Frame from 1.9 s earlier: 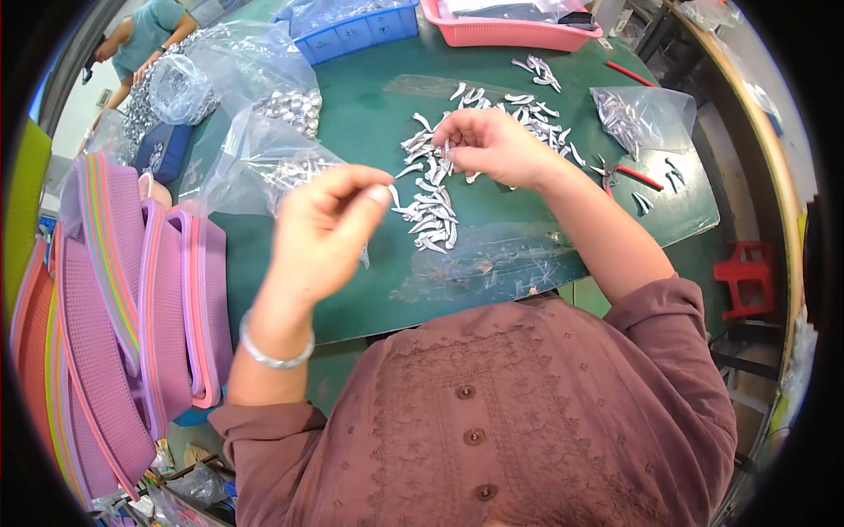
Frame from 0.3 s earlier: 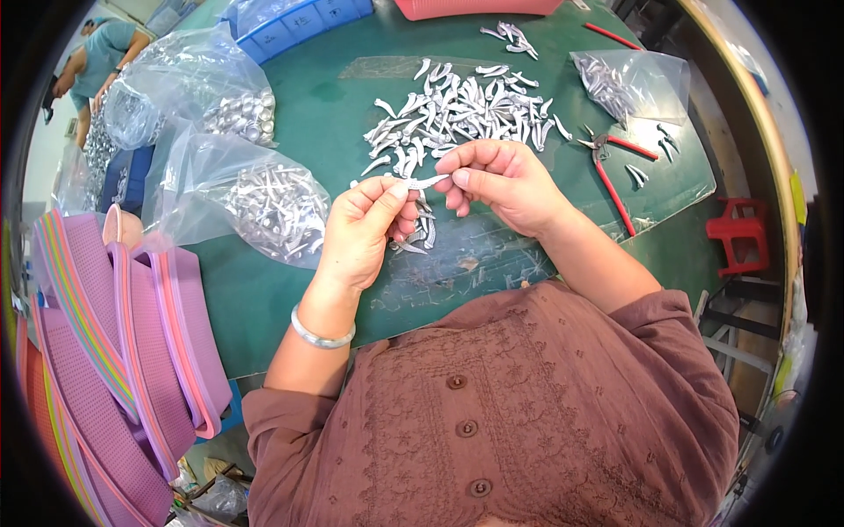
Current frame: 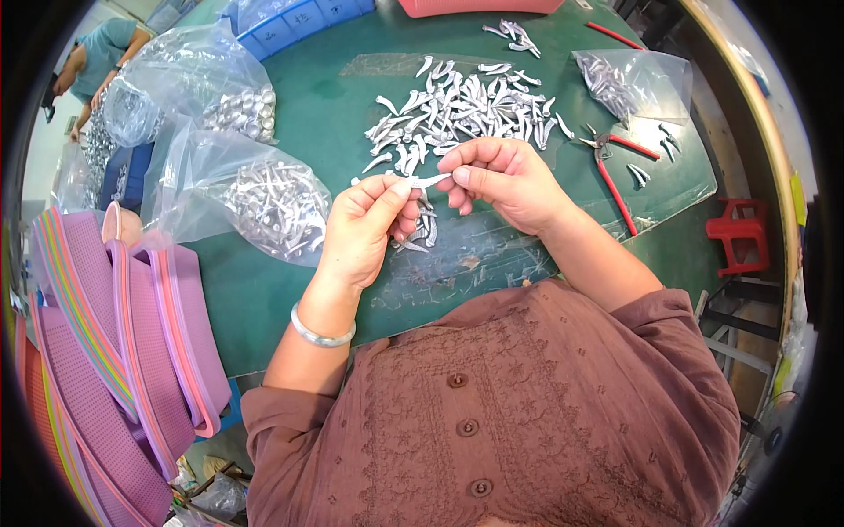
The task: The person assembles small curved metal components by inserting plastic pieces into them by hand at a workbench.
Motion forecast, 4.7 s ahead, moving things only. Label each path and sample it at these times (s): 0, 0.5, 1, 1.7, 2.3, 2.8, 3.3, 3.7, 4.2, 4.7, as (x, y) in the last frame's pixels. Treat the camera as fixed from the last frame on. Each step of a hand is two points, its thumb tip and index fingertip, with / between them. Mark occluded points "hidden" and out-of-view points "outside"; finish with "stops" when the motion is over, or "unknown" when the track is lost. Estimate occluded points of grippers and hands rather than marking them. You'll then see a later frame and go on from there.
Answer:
curved silver metal piece: (429, 180) (427, 183) (430, 178) (424, 181) (378, 183) (376, 210) (377, 208) stops
left hand: (401, 183)/(416, 194) (403, 186)/(417, 191) (403, 188)/(420, 172) (384, 178)/(414, 174) (357, 175)/(375, 166) (372, 176)/(384, 169) (387, 184)/(401, 176) (402, 190)/(416, 182) (414, 195)/(414, 175) (415, 200)/(410, 167)
right hand: (460, 172)/(445, 166) (457, 173)/(443, 168) (458, 177)/(449, 162) (452, 181)/(442, 165) (437, 221)/(435, 210) (434, 216)/(439, 210) (439, 189)/(437, 189) (439, 189)/(436, 194) (447, 185)/(433, 164) (452, 181)/(435, 155)

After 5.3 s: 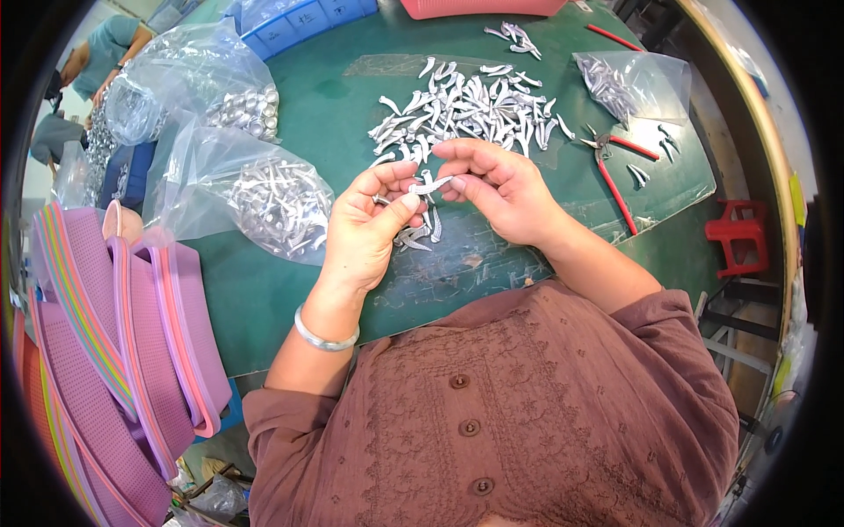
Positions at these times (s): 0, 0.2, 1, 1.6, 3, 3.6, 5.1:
left hand: (415, 197)/(412, 167) (407, 191)/(409, 163) (399, 186)/(409, 194) (410, 193)/(421, 199) (400, 188)/(412, 189) (404, 189)/(424, 197) (395, 185)/(409, 183)
right hand: (459, 180)/(438, 150) (457, 181)/(439, 158) (453, 194)/(459, 189) (460, 189)/(462, 179) (465, 157)/(466, 152) (456, 186)/(461, 180) (455, 189)/(446, 159)

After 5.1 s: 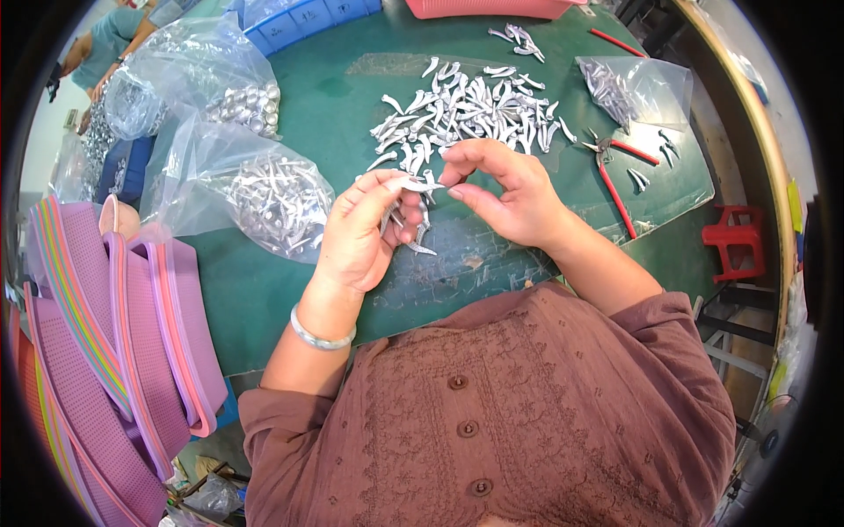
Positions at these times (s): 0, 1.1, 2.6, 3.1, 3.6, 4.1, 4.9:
curved silver metal piece: hidden hidden hidden (487, 162) (442, 186) (442, 186) hidden
left hand: (397, 184)/(412, 183) (428, 207)/(433, 199) (403, 190)/(419, 184) (407, 191)/(422, 184) (421, 199)/(433, 188) (424, 200)/(435, 185) (406, 194)/(419, 186)
right hand: (458, 190)/(450, 159) (446, 199)/(437, 166) (690, 96)/(689, 85) (502, 172)/(510, 165) (465, 190)/(470, 184) (465, 188)/(471, 184) (640, 98)/(639, 86)

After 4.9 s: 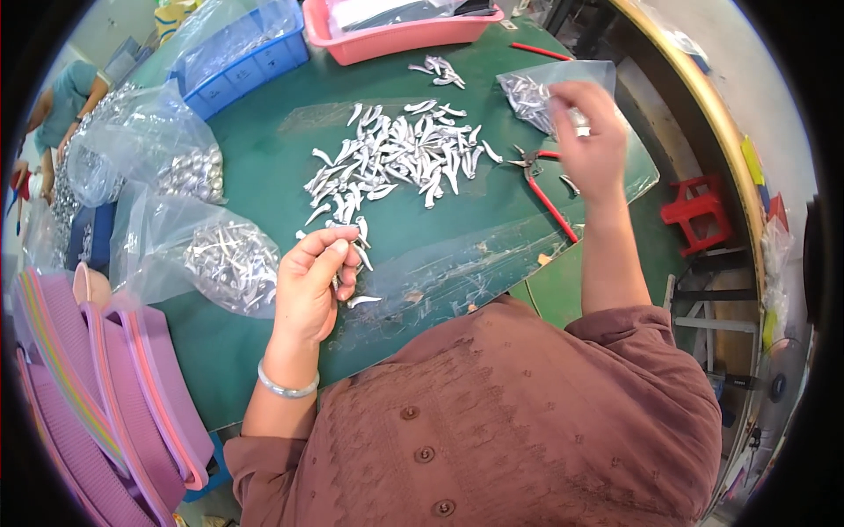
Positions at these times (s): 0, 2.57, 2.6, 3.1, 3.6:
left hand: (341, 243)/(353, 233) (358, 248)/(365, 240) stops
right hand: (558, 104)/(554, 93) (392, 237)/(394, 233) (392, 237)/(394, 233) (398, 231)/(399, 226) (400, 233)/(400, 229)

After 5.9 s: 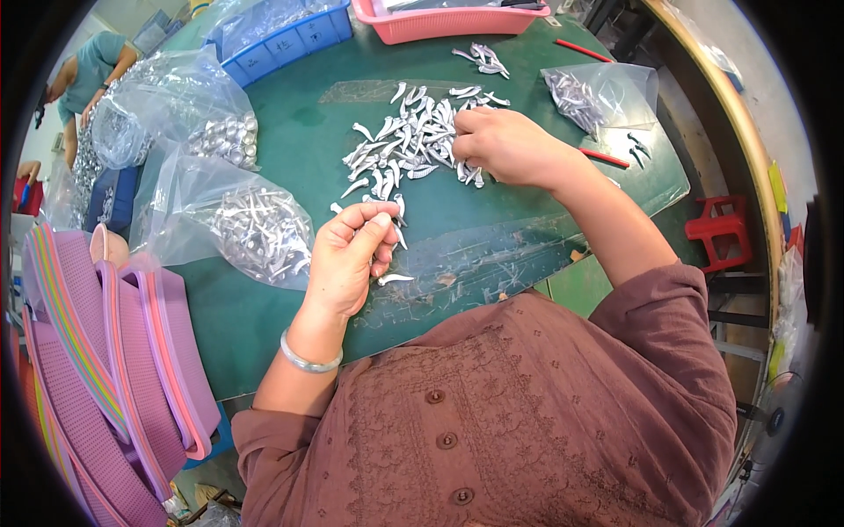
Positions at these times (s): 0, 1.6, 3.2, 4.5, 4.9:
curved silver metal piece: hidden (406, 209) (412, 213) (380, 233) hidden
right hand: (473, 157)/(474, 155) (427, 213)/(432, 203) (441, 205)/(428, 180) (441, 174)/(439, 168) (437, 176)/(435, 171)

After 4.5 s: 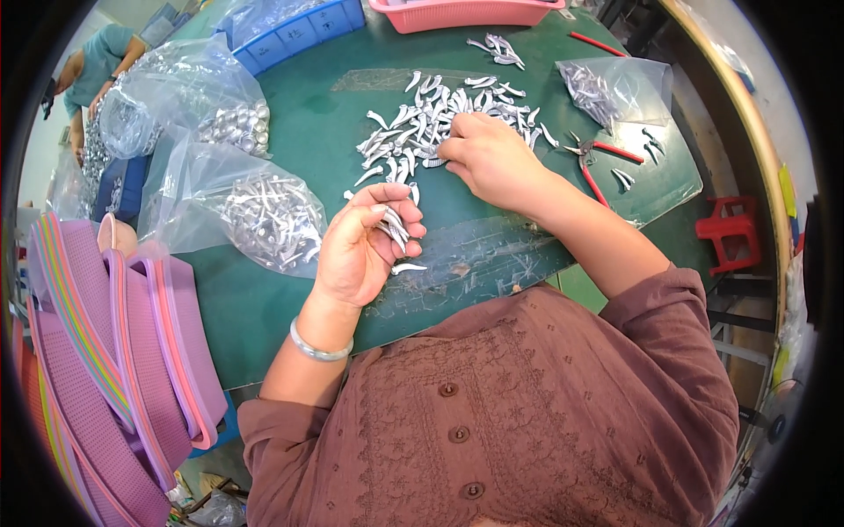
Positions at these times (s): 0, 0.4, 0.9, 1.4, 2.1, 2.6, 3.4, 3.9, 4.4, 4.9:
curved silver metal piece: hidden hidden (421, 198) (422, 199) (422, 197) (425, 204) (421, 206) (421, 206) (385, 220) hidden
curved silver metal piece: hidden hidden (433, 165) (433, 165) (433, 165) (433, 165) (433, 165) (433, 165) (433, 169) (418, 194)
left hand: (381, 203)/(402, 196) (396, 206)/(410, 202) (405, 208)/(413, 195) (406, 209)/(414, 204) (404, 205)/(410, 202) (399, 205)/(411, 195) (393, 202)/(407, 200) (391, 201)/(404, 201) (369, 189)/(388, 197) (397, 202)/(408, 201)
right hand: (456, 164)/(453, 158) (452, 166)/(450, 161) (447, 200)/(448, 195) (446, 201)/(449, 194) (447, 202)/(442, 196) (449, 201)/(442, 194) (448, 199)/(435, 197) (448, 200)/(435, 200) (451, 171)/(452, 165) (442, 200)/(445, 195)

